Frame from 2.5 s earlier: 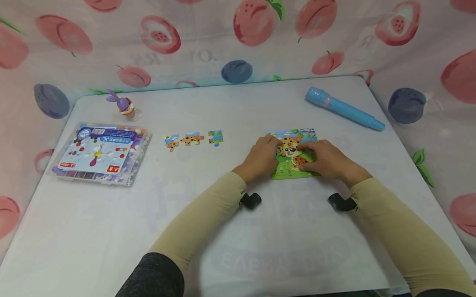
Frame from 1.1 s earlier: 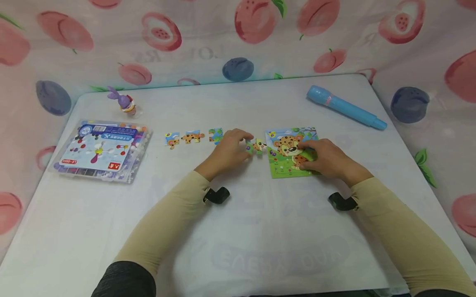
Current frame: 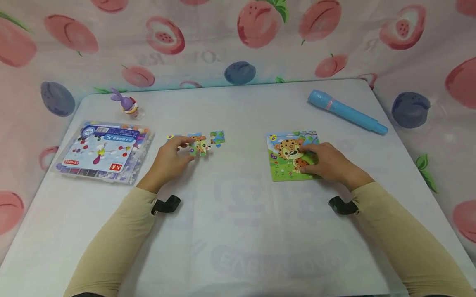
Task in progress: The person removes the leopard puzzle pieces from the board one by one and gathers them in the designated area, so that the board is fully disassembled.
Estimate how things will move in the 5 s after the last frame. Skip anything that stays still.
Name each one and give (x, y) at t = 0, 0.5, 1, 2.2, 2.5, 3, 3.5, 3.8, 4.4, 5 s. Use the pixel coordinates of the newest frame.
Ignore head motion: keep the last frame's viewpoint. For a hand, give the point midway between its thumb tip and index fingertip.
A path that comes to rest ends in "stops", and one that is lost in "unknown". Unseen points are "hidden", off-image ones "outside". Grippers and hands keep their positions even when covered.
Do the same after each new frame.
puzzle piece with leopard cheek and grass: (201, 148) (185, 153) (179, 154) (175, 156) stops
left hand: (196, 148) (180, 152) (174, 154) (172, 156) (171, 157) (170, 158) (170, 157) (171, 157) (201, 151) (247, 152)

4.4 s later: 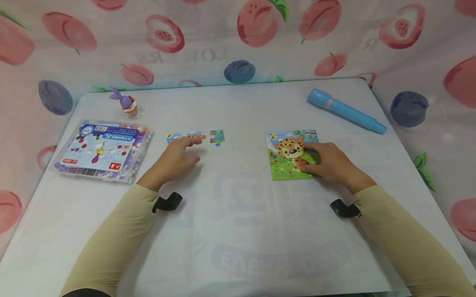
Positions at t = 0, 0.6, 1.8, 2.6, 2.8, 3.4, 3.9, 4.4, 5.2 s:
puzzle piece with leopard nose: (294, 154) (294, 154) (294, 154) (295, 153) (295, 153) (296, 153) (297, 152) (292, 150) (271, 148)
left hand: (201, 150) (247, 151) (296, 151) (298, 152) (299, 151) (300, 151) (298, 150) (293, 148) (269, 142)

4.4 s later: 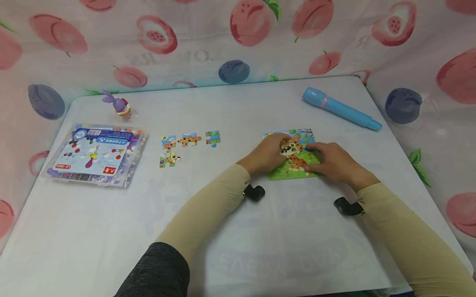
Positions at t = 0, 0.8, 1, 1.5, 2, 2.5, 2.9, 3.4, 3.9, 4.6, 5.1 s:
puzzle piece with leopard nose: (288, 149) (267, 148) (258, 146) (236, 146) (219, 152) (201, 156) (195, 159) (189, 159) stops
left hand: (289, 147) (264, 142) (256, 141) (235, 143) (217, 149) (200, 154) (192, 157) (188, 156) (186, 156) (186, 156) (192, 153)

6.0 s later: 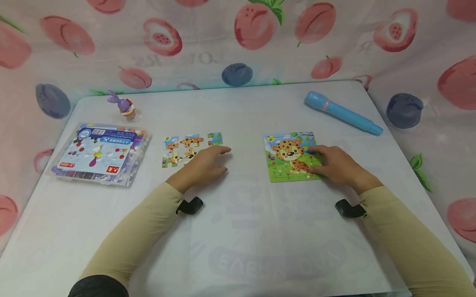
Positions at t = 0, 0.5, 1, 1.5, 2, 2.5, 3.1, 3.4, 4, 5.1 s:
left hand: (230, 159) (256, 160) (280, 157) (296, 153) (304, 152) (306, 156) (305, 155) (306, 154) (306, 153) (308, 151)

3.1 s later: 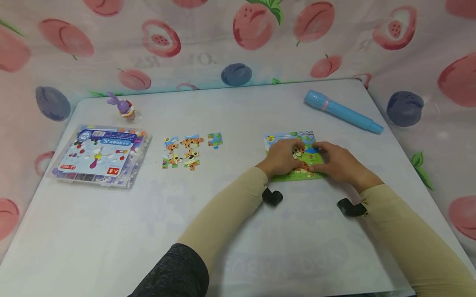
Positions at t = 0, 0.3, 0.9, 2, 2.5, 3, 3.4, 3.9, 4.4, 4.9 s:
puzzle piece with blue pond and grass: (310, 154) (311, 154) (311, 153) (311, 151) (303, 145) (277, 141) (252, 142) (228, 143) (215, 151) (214, 158)
left hand: (306, 155) (306, 154) (306, 152) (308, 150) (301, 146) (275, 142) (250, 143) (226, 144) (213, 153) (213, 157)

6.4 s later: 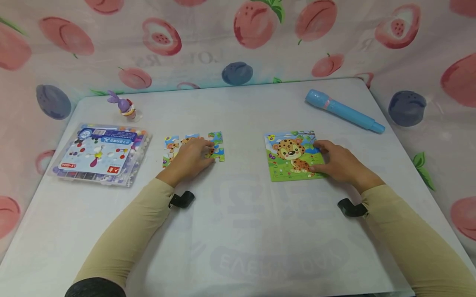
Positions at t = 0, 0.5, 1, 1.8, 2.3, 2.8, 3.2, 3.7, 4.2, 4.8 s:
left hand: (215, 153) (234, 153) (262, 163) (283, 167) (285, 165) (286, 164) (286, 164) (286, 164) (286, 164) (283, 166)

